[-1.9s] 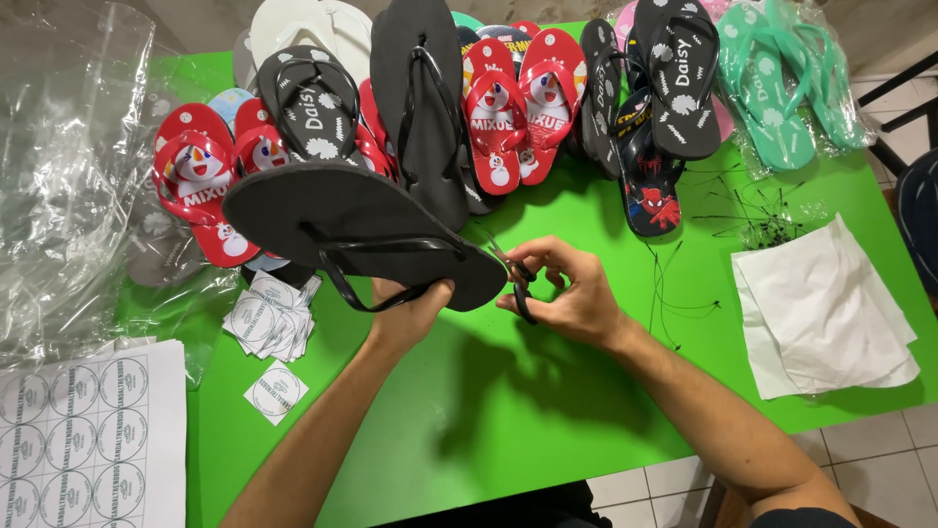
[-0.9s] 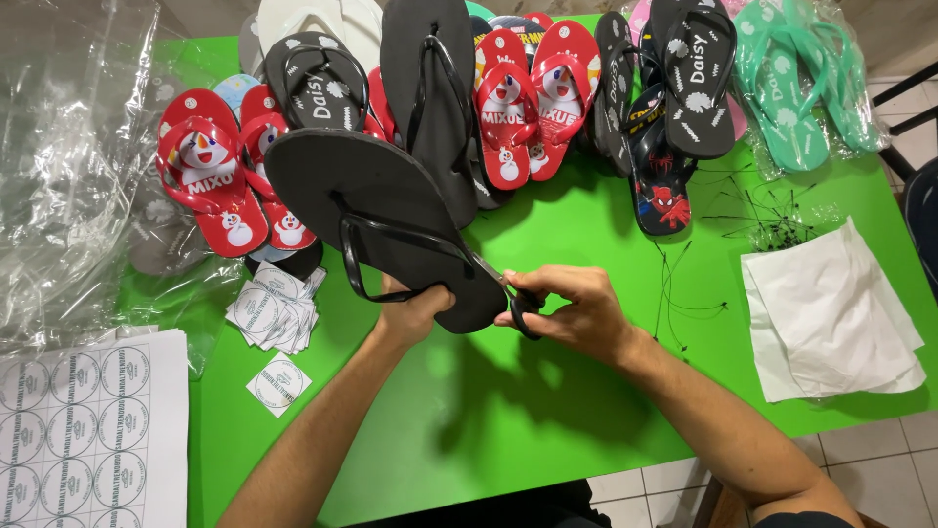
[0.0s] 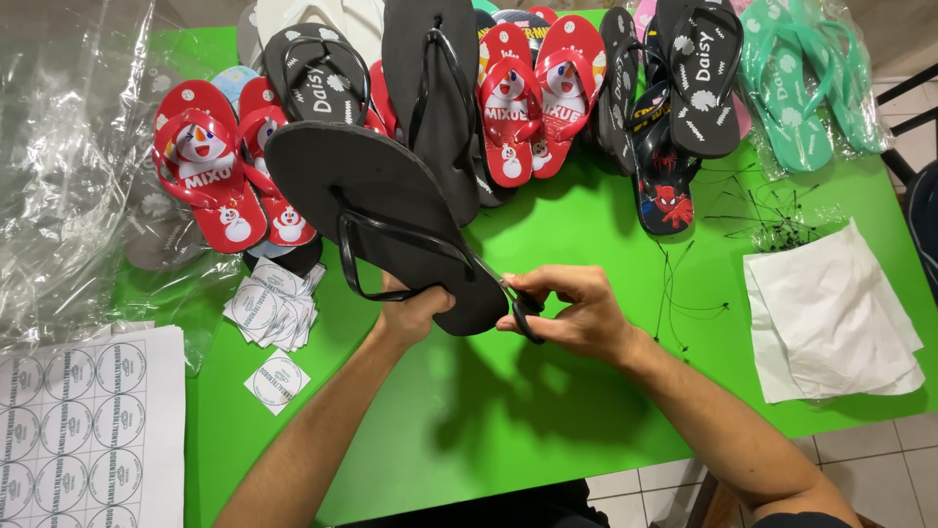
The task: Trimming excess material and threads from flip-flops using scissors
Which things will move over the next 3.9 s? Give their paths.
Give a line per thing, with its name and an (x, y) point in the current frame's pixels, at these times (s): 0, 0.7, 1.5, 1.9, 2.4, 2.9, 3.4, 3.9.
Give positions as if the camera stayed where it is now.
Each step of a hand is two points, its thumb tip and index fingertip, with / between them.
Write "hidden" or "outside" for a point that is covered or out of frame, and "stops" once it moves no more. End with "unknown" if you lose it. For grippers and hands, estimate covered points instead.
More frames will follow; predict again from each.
left hand: (450, 294)/(453, 282) (452, 291)/(453, 281) (448, 291)/(449, 281) (449, 293)/(449, 280) (442, 294)/(442, 246) (439, 299)/(446, 259) (449, 302)/(444, 235) (449, 297)/(451, 238)
right hand: (503, 314)/(507, 284) (501, 318)/(507, 287) (508, 317)/(512, 288) (504, 330)/(511, 292) (504, 327)/(510, 291) (501, 336)/(505, 303) stops

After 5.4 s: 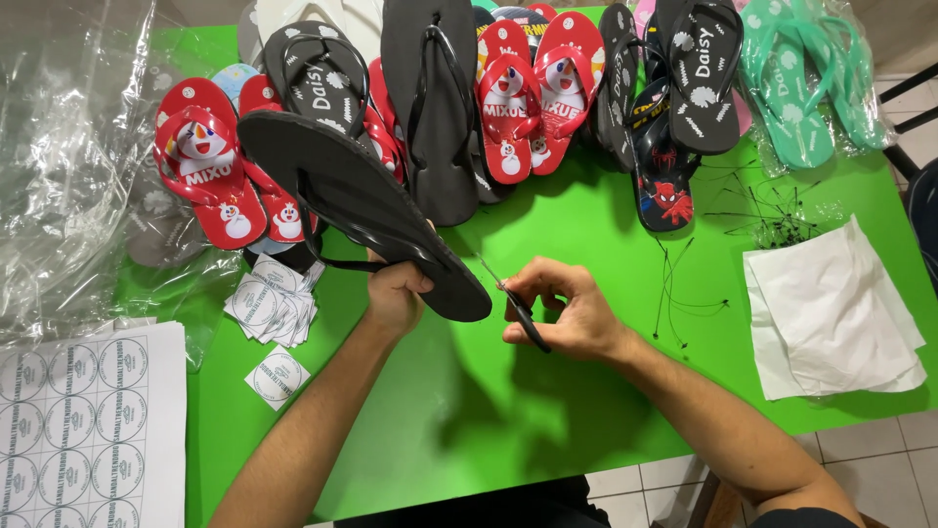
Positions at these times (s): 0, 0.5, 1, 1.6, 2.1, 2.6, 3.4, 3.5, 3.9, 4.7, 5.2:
plain black flip-flop: (363, 214) (347, 223) (348, 222) (346, 223) (346, 223) (345, 224) (354, 228) (357, 229) (355, 225) (357, 223) (349, 222)
black-handled scissors: (514, 304) (505, 304) (505, 317) (505, 320) (511, 317) (502, 320) (503, 317) (507, 309) (506, 320) (510, 309) (503, 315)
left hand: (422, 283)/(418, 256) (423, 290)/(414, 271) (420, 290)/(405, 279) (416, 289)/(398, 289) (416, 290)/(403, 287) (414, 292)/(407, 283) (423, 297)/(421, 282) (423, 298)/(423, 281) (419, 298)/(420, 281) (413, 293)/(408, 282) (404, 291)/(396, 284)
right hand: (501, 335)/(506, 291) (493, 333)/(497, 298) (494, 344)/(496, 308) (492, 350)/(494, 312) (494, 346)/(497, 305) (489, 351)/(494, 313) (488, 346)/(492, 312) (491, 341)/(496, 301) (493, 348)/(495, 310) (492, 336)/(498, 299) (490, 341)/(492, 307)

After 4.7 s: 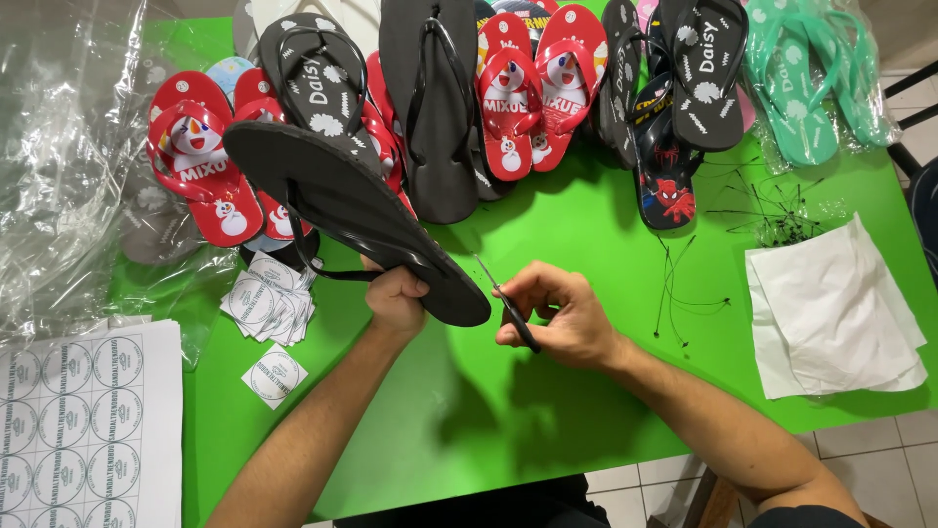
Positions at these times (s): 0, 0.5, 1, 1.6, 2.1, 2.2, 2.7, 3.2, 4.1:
left hand: (412, 291)/(407, 280) (403, 289)/(395, 282) (400, 286)/(388, 282) (399, 288)/(388, 278) (404, 286)/(393, 276) (403, 286)/(392, 276) (409, 285)/(403, 272) (417, 286)/(414, 268) (431, 294)/(428, 273)

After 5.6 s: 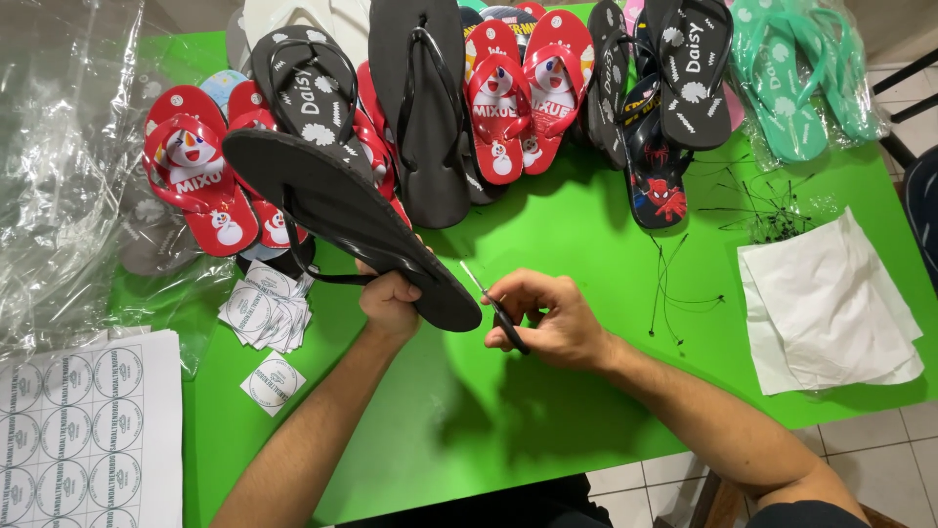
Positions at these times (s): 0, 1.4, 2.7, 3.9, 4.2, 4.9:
left hand: (413, 295)/(404, 281) (406, 288)/(385, 284) (403, 285)/(389, 283) (407, 283)/(395, 274) (392, 291)/(381, 284) (412, 298)/(403, 279)
right hand: (485, 338)/(488, 305) (484, 349)/(484, 309) (482, 348)/(481, 308) (489, 345)/(487, 308) (485, 349)/(484, 315) (486, 358)/(482, 321)

